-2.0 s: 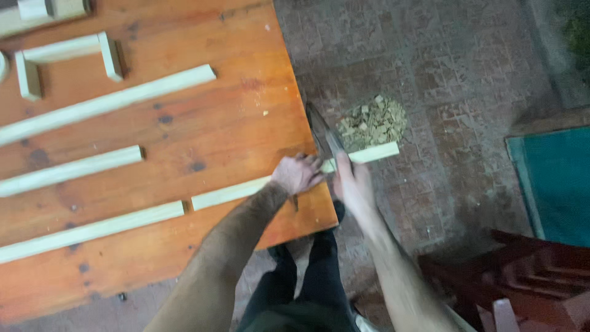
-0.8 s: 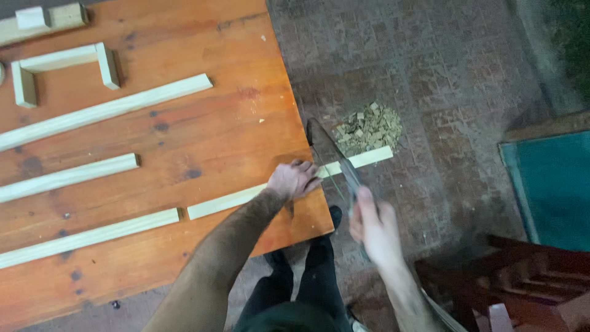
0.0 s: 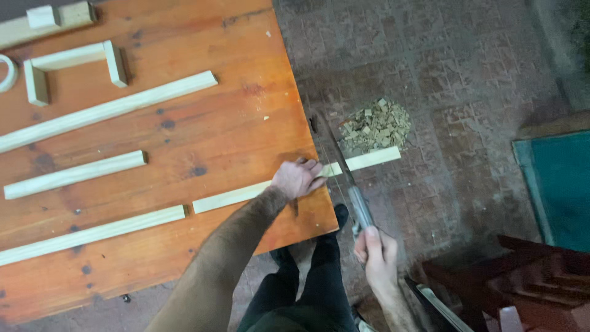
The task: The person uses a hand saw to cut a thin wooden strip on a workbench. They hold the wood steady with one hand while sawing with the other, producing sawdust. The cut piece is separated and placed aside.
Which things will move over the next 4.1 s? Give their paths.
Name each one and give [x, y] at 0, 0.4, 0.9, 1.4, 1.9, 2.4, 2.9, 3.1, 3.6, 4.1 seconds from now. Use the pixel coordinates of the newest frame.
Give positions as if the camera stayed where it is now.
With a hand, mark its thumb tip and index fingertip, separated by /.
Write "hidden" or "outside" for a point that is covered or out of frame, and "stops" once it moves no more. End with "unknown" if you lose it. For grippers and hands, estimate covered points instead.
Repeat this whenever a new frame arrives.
metal-framed hacksaw: [347, 175] [391, 162] [406, 170] [396, 172] [401, 175] [390, 171] [355, 164] [350, 162] [342, 167] [344, 169]
thin pale wooden strip: [297, 180] [297, 180] [294, 182] [297, 187] [299, 179] [299, 166] stops
left hand: [326, 178]/[318, 169] [326, 178]/[315, 169] [317, 177]/[312, 169] [325, 184]/[314, 172] [323, 180]/[319, 171] [318, 159]/[311, 153] [321, 171]/[317, 155] [322, 170]/[317, 155] [328, 168]/[319, 153] [327, 166]/[319, 154]
right hand: [370, 228]/[363, 256] [426, 264]/[404, 271] [432, 243]/[408, 256] [426, 240]/[404, 255] [429, 237]/[405, 253] [421, 236]/[398, 250] [389, 214]/[366, 235] [381, 212]/[360, 232] [368, 227]/[351, 241] [370, 232]/[357, 243]

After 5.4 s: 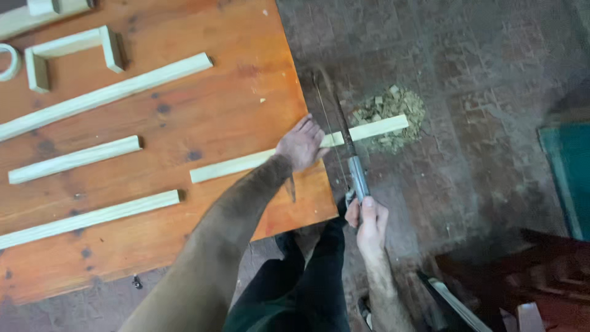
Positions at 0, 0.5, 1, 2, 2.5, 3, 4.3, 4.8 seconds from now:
metal-framed hacksaw: [347, 146] [347, 145] [347, 134] [346, 143] [381, 153] [414, 165] [393, 147] [373, 161]
thin pale wooden strip: [300, 148] [304, 150] [303, 149] [303, 151] [301, 153] [301, 160] [296, 164] [293, 165]
left hand: [329, 150]/[318, 135] [330, 152]/[320, 138] [330, 152]/[319, 139] [337, 150]/[322, 139] [334, 148]/[324, 135] [318, 164]/[320, 154] [316, 166]/[315, 150] [318, 167]/[313, 150]
right hand: [369, 196]/[353, 221] [377, 192]/[356, 223] [366, 164]/[353, 190] [374, 187]/[362, 223] [417, 231]/[392, 259] [441, 240]/[411, 256] [436, 198]/[419, 227] [429, 221]/[405, 242]

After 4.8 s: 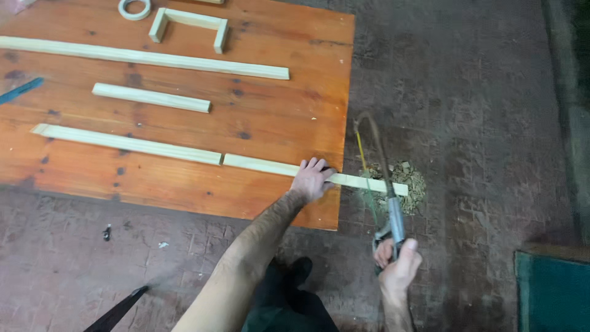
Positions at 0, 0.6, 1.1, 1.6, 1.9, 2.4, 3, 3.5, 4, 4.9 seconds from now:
metal-framed hacksaw: [386, 187] [371, 189] [368, 187] [362, 161] [365, 185] [357, 162] [362, 168] [356, 160] [359, 184] [355, 156]
right hand: [412, 244]/[387, 259] [387, 239]/[367, 253] [385, 234]/[365, 254] [371, 168]/[355, 189] [379, 201]/[357, 226] [368, 164]/[354, 186] [376, 173]/[361, 193] [363, 168]/[349, 192] [372, 203]/[355, 232] [365, 162]/[352, 182]

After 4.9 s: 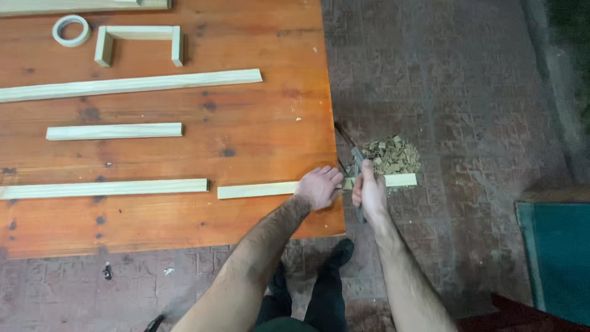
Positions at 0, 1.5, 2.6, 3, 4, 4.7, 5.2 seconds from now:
metal-framed hacksaw: [354, 157] [362, 168] [363, 171] [370, 187] [364, 171] [365, 173] [362, 168]
right hand: [366, 161]/[356, 185] [370, 171]/[361, 199] [372, 178]/[360, 204] [386, 197]/[371, 226] [376, 174]/[365, 210] [377, 180]/[365, 208] [370, 169]/[360, 199]

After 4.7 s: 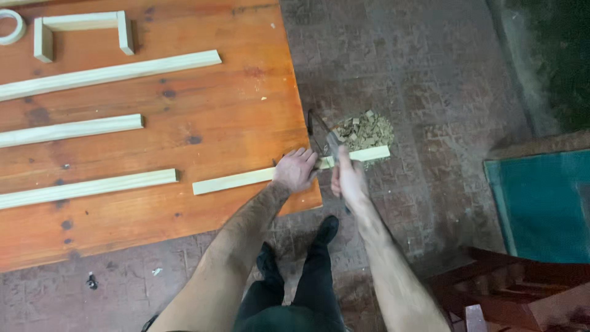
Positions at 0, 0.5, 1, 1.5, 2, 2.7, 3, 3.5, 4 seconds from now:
metal-framed hacksaw: [329, 143] [326, 139] [335, 157] [328, 139] [375, 158] [406, 153] [400, 151] [376, 152] [342, 146]
right hand: [341, 148]/[333, 176] [333, 139]/[328, 168] [350, 170]/[340, 201] [338, 140]/[333, 169] [409, 220]/[386, 243] [425, 199]/[403, 225] [422, 201]/[400, 227] [403, 200]/[379, 223] [360, 191]/[345, 212]

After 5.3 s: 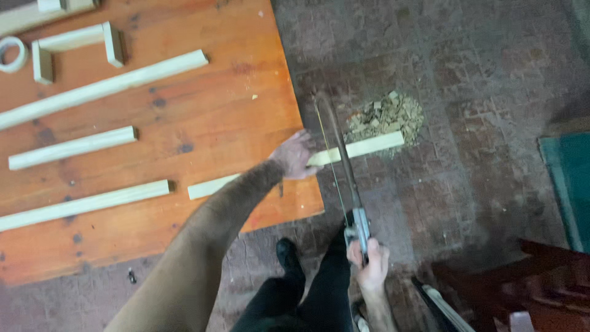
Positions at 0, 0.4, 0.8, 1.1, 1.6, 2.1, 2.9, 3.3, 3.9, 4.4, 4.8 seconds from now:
metal-framed hacksaw: [348, 180] [337, 148] [355, 182] [353, 178] [346, 186] [344, 183] [333, 154] [343, 174] [339, 175] [334, 156] [328, 140]
left hand: [321, 167]/[322, 146] [321, 164]/[323, 144] [323, 166]/[320, 148] [325, 167]/[318, 151] [325, 172]/[312, 155] [323, 172]/[312, 156] [322, 173]/[315, 158] [324, 172]/[313, 155] [325, 171]/[315, 161] [320, 170]/[317, 160] [326, 175]/[315, 164]
right hand: [371, 237]/[357, 259] [359, 181]/[347, 203] [381, 233]/[368, 259] [380, 232]/[368, 259] [373, 241]/[363, 267] [370, 235]/[359, 262] [351, 177]/[356, 197] [363, 198]/[350, 230] [346, 217]/[345, 243] [340, 190]/[340, 214] [331, 169]/[330, 187]

